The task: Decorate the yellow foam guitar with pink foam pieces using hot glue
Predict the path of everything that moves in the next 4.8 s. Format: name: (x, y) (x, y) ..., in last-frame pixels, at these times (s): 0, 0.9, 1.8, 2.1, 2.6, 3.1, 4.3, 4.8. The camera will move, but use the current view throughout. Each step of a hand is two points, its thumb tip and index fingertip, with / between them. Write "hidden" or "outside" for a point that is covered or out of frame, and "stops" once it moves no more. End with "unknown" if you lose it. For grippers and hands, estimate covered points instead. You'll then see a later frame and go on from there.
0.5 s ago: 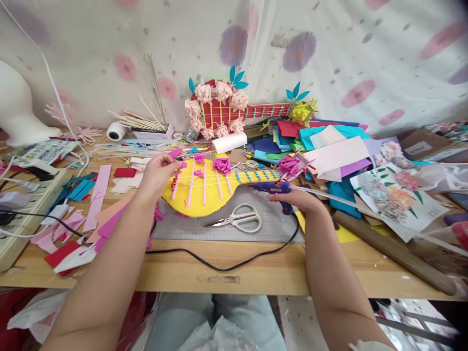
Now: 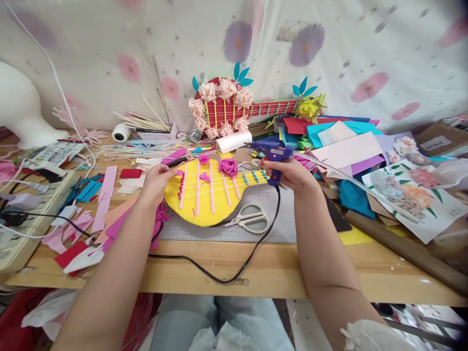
blue hot glue gun: (276, 156) (257, 161) (255, 166) (254, 165) (253, 164) (254, 163) (250, 166) (250, 160)
small pink foam petal: (180, 173) (205, 182) stops
left hand: (181, 172)/(169, 171) (208, 182)/(207, 181) (202, 184)/(202, 185) (202, 182)/(199, 182) (202, 180)/(201, 178) (208, 186)/(204, 176) (206, 185)/(205, 181) (203, 185)/(205, 182)
right hand: (262, 162)/(264, 163) (247, 167)/(252, 174) (245, 173)/(250, 177) (244, 172)/(248, 175) (244, 170)/(247, 176) (245, 170)/(249, 176) (242, 172)/(244, 177) (241, 165)/(244, 172)

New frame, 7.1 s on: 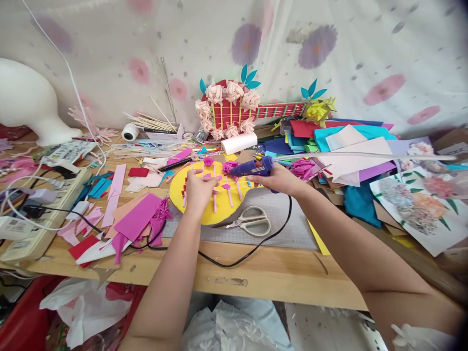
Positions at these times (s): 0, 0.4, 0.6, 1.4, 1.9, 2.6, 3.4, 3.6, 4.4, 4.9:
blue hot glue gun: (255, 169) (252, 170) (250, 170) (249, 168) (250, 168) (273, 154) (270, 157) stops
left hand: (219, 178)/(203, 171) (217, 179)/(201, 172) (217, 179)/(202, 172) (217, 179)/(202, 172) (217, 178)/(202, 171) (195, 165)/(190, 154) (200, 164)/(197, 155) (198, 165)/(196, 156) (202, 168)/(196, 158) (205, 168)/(201, 161)
right hand: (245, 180)/(251, 178) (241, 181)/(247, 179) (240, 181)/(246, 181) (239, 178)/(245, 179) (239, 179)/(246, 180) (260, 163)/(268, 174) stops

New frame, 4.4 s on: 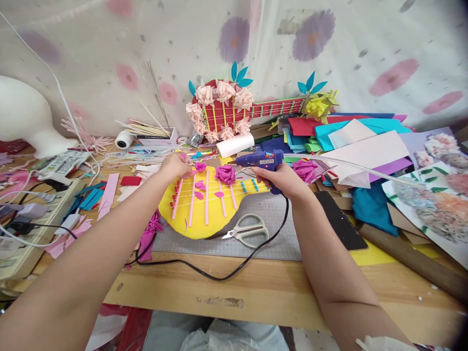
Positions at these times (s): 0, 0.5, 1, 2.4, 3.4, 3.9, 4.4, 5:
left hand: (193, 175)/(187, 164) (196, 174)/(191, 168) (197, 172)/(193, 168) (201, 171)/(198, 166) (199, 173)/(190, 159) (201, 172)/(190, 159) (203, 171)/(191, 158) (192, 171)/(184, 157)

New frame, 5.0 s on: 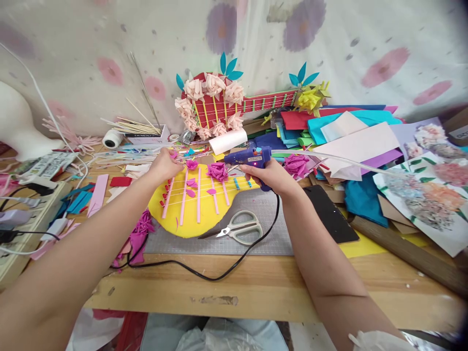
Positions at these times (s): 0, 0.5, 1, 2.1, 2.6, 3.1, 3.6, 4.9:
left hand: (184, 170)/(174, 156) (187, 170)/(182, 156) (192, 169)/(184, 156) (190, 170)/(180, 158) (192, 169)/(182, 158) (190, 169)/(181, 157) (189, 172)/(182, 158) (188, 170)/(186, 165)

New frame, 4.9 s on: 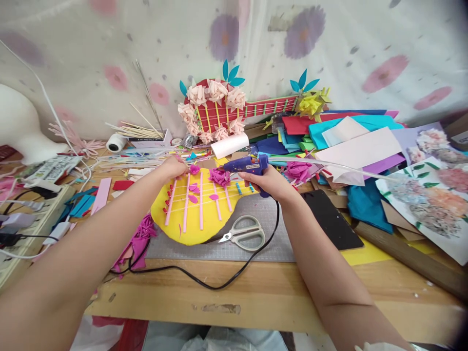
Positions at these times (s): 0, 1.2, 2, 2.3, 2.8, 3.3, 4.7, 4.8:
blue hot glue gun: (251, 165) (251, 171) (266, 162) (270, 162) (261, 164) (238, 179) (223, 181) (222, 181)
yellow foam guitar: (200, 204) (200, 206) (211, 224) (211, 223) (210, 224) hidden (201, 223) (201, 223)
left hand: (191, 174)/(189, 170) (183, 177)/(179, 176) (213, 199)/(214, 196) (221, 210)/(224, 211) (217, 201)/(214, 194) unknown
right hand: (238, 174)/(247, 184) (236, 183)/(237, 177) (252, 174)/(262, 183) (255, 174)/(263, 182) (247, 177)/(254, 185) (224, 191)/(232, 192) (208, 194)/(214, 189) (208, 195)/(213, 189)

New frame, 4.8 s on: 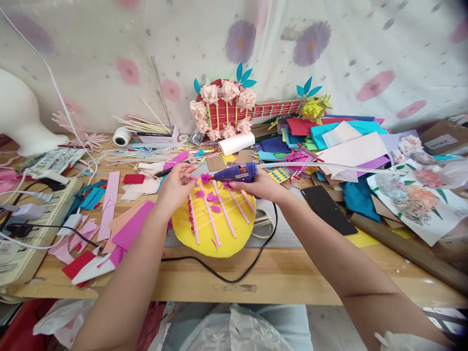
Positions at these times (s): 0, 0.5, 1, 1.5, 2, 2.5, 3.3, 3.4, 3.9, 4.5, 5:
blue hot glue gun: (241, 174) (237, 177) (235, 176) (234, 175) (234, 176) (234, 174) (232, 176) (234, 175) (264, 169) (268, 167) (273, 162)
right hand: (229, 185)/(230, 181) (227, 188)/(228, 183) (225, 188)/(227, 183) (224, 187)/(226, 182) (226, 188)/(226, 182) (224, 187)/(225, 182) (224, 188)/(226, 183) (227, 188)/(227, 181) (250, 177)/(260, 183) (252, 173)/(258, 180) (257, 170)/(262, 176)

